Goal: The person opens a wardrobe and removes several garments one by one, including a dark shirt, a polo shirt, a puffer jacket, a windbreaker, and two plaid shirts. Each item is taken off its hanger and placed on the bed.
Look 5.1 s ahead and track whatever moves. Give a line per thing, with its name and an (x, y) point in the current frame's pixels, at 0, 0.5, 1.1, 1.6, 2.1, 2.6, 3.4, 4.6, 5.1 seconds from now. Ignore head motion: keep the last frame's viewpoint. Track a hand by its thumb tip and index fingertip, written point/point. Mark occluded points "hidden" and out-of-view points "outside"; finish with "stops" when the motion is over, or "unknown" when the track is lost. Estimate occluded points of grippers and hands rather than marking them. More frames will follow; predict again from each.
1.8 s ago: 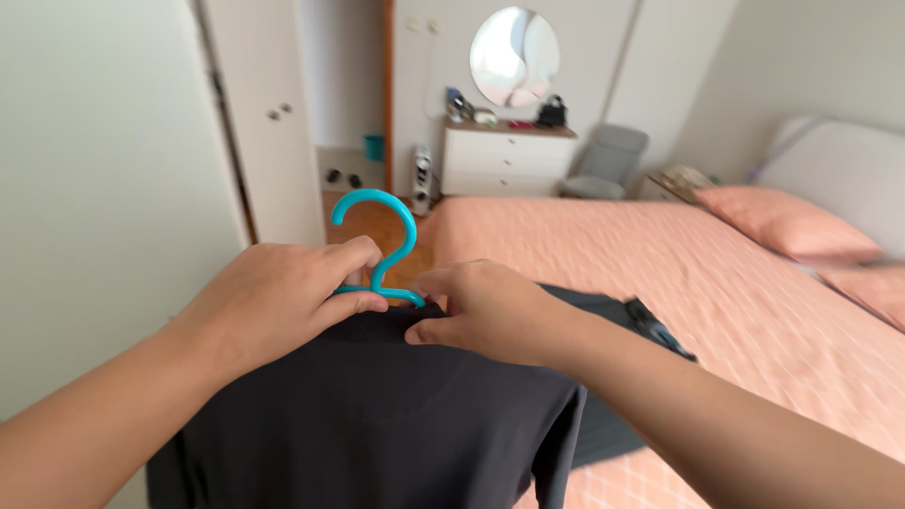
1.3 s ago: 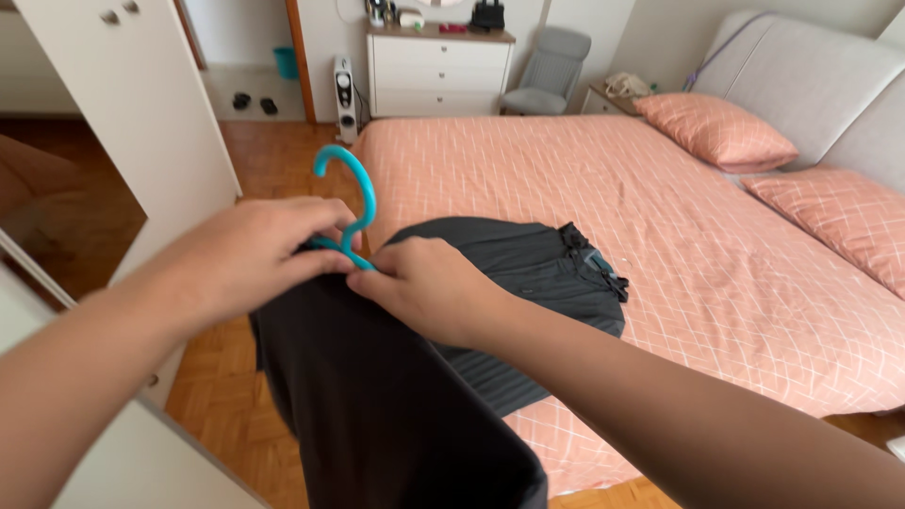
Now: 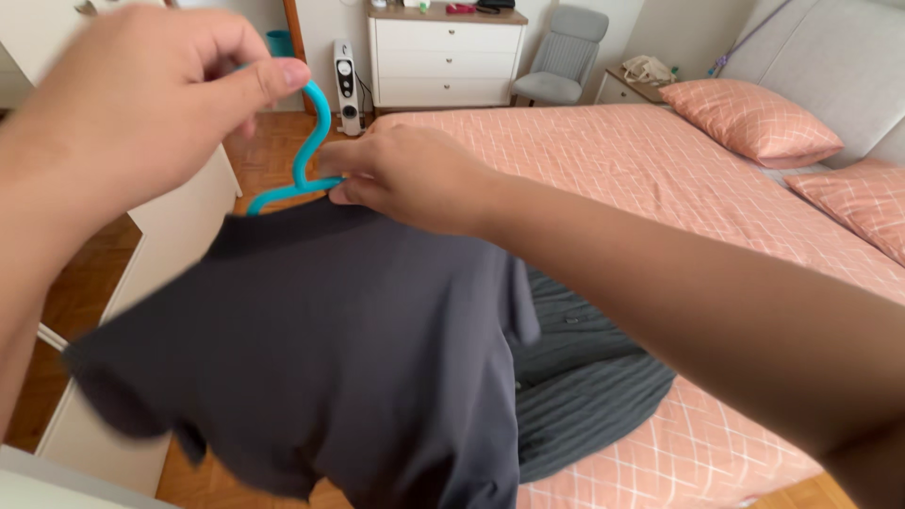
dark grey polo shirt on teal hanger: (346, 368) (273, 356) (317, 337) (449, 355) (527, 318) (537, 313) (541, 336) (552, 320) (520, 276)
left hand: (290, 76)/(259, 106) outside (300, 31)/(330, 41) (479, 134)/(495, 153) (624, 155)/(625, 189) (655, 289)/(645, 247) (671, 363)/(663, 324) (613, 346)/(598, 304) (500, 298)/(499, 329)
right hand: (343, 200)/(323, 175) (290, 106)/(308, 89) (331, 127)/(324, 124) (515, 153)/(491, 171) (629, 171)/(620, 183) (675, 242)/(672, 244) (706, 268)/(705, 266) (646, 281)/(654, 262) (550, 261)/(572, 288)

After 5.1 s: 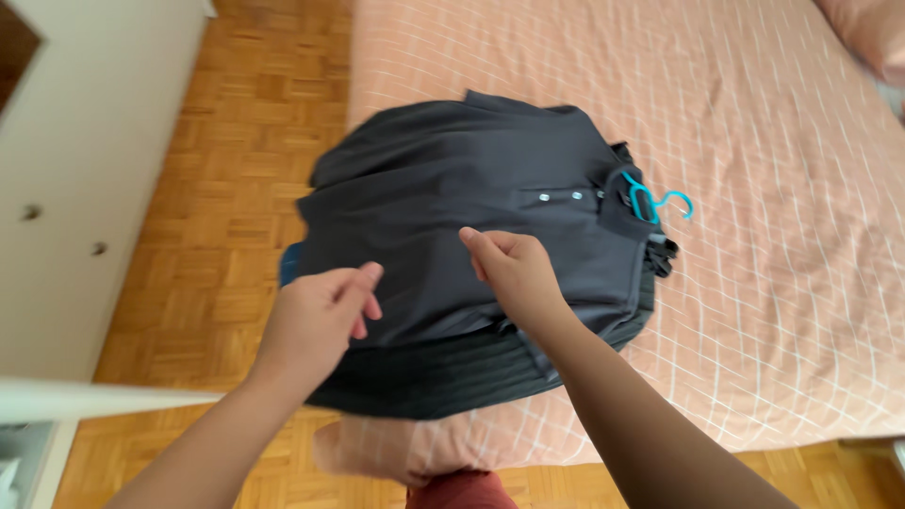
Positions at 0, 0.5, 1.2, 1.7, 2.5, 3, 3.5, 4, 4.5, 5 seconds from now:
left hand: (375, 270)/(371, 311) outside unknown
right hand: (465, 228)/(489, 273) (183, 313)/(234, 373) outside unknown

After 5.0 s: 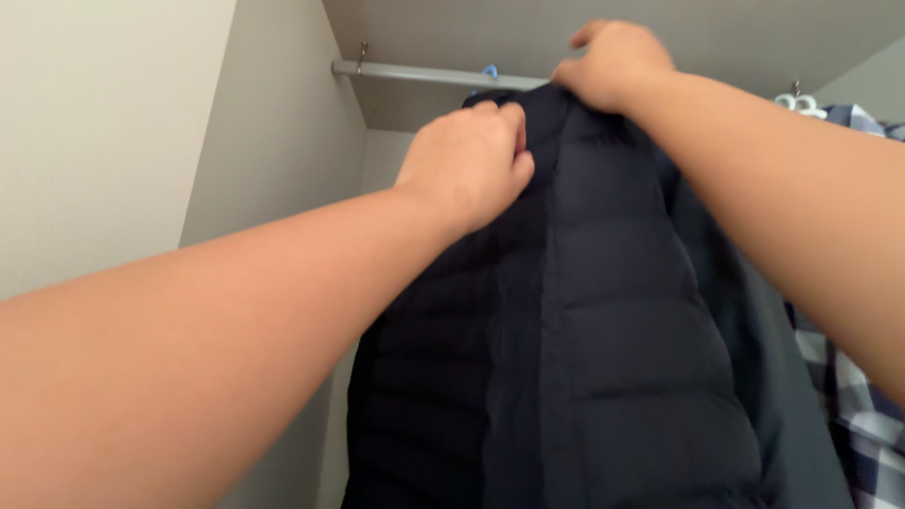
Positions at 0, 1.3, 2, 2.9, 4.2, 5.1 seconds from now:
dark puffer jacket on blue hanger: (544, 346) (534, 323) (525, 345) (871, 349) hidden hidden
left hand: (523, 159)/(508, 149) (484, 203)/(476, 189) (471, 215)/(463, 204) (514, 116)/(466, 51) unknown
right hand: (559, 76)/(583, 40) (558, 69)/(558, 69) (567, 129)/(579, 125) outside unknown

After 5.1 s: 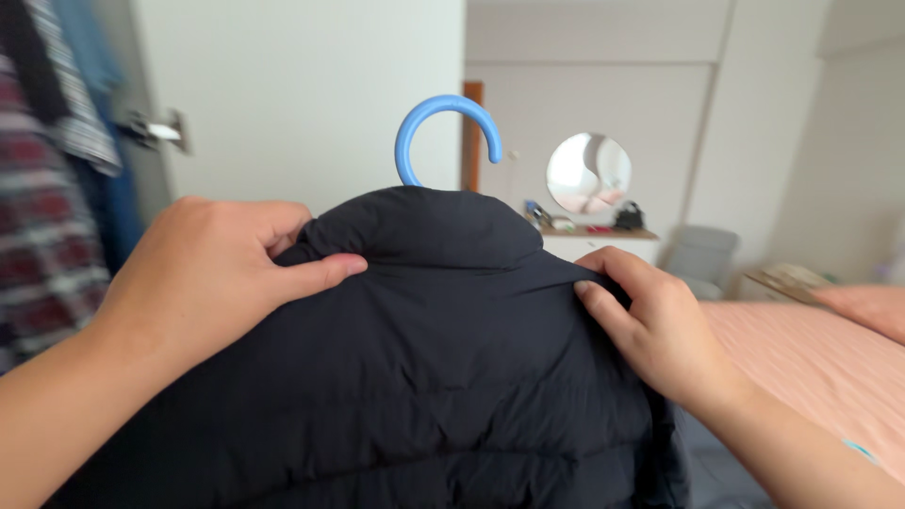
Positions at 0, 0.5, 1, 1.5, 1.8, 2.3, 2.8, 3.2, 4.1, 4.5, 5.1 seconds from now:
dark puffer jacket on blue hanger: (410, 424) outside outside (699, 477) (692, 450) (720, 452) (702, 464) (679, 481) (698, 483) stops
left hand: (349, 268)/(274, 279) (573, 375)/(525, 373) (666, 364)/(634, 346) (645, 314)/(621, 300) (662, 308)/(643, 274) (705, 364)/(691, 336) (750, 461)/(739, 425) (751, 501)/(744, 456) (730, 453)/(721, 453) (695, 428)/(712, 452) (592, 494)/outside
right hand: (585, 287)/(583, 272) (824, 446)/(818, 431) (872, 480)/(854, 465) (796, 420)/(777, 436) (766, 371)/(745, 382) (801, 384)/(785, 397) (847, 420)/(858, 438) (842, 470)/(852, 451) (822, 439)/(821, 438) (814, 432)/(848, 455) (707, 463)/(754, 491)

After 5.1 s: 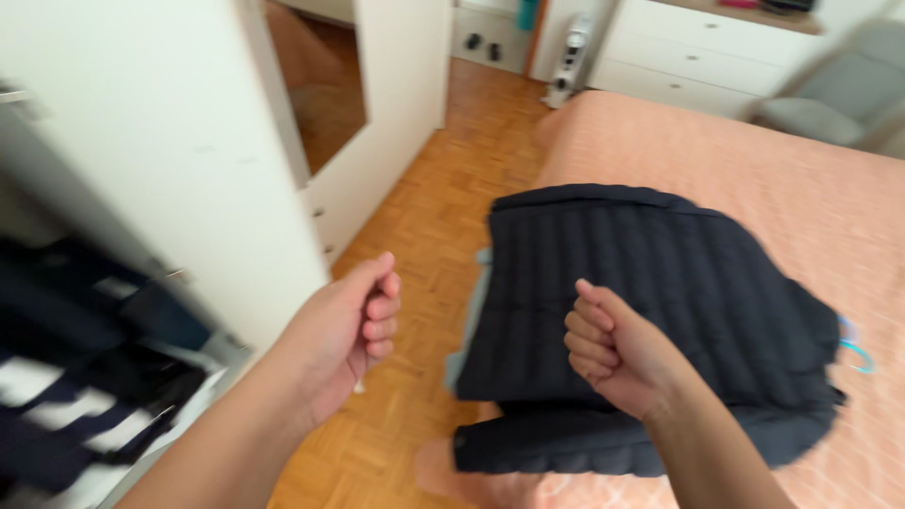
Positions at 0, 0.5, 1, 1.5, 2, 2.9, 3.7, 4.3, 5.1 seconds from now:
left hand: (385, 260)/(381, 295) outside/(12, 374) outside outside unknown
right hand: (584, 283)/(614, 328) (315, 255)/(341, 291) (94, 211)/(143, 236) outside outside unknown

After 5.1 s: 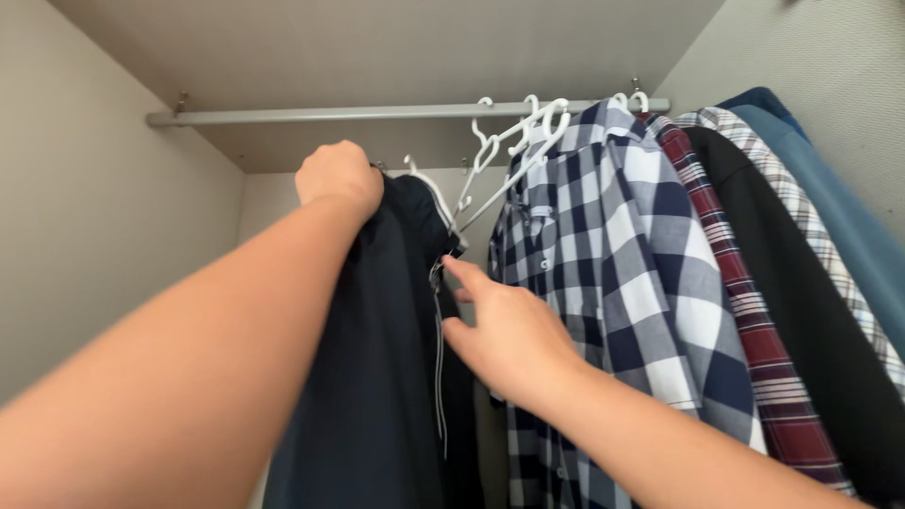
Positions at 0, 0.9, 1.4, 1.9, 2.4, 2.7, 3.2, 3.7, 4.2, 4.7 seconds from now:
left hand: (368, 171)/(355, 173) (210, 31)/(207, 51) outside/(190, 47) (311, 97)/(347, 156) unknown
right hand: (453, 324)/(453, 252) (503, 78)/(526, 68) (579, 55)/(592, 45) outside unknown

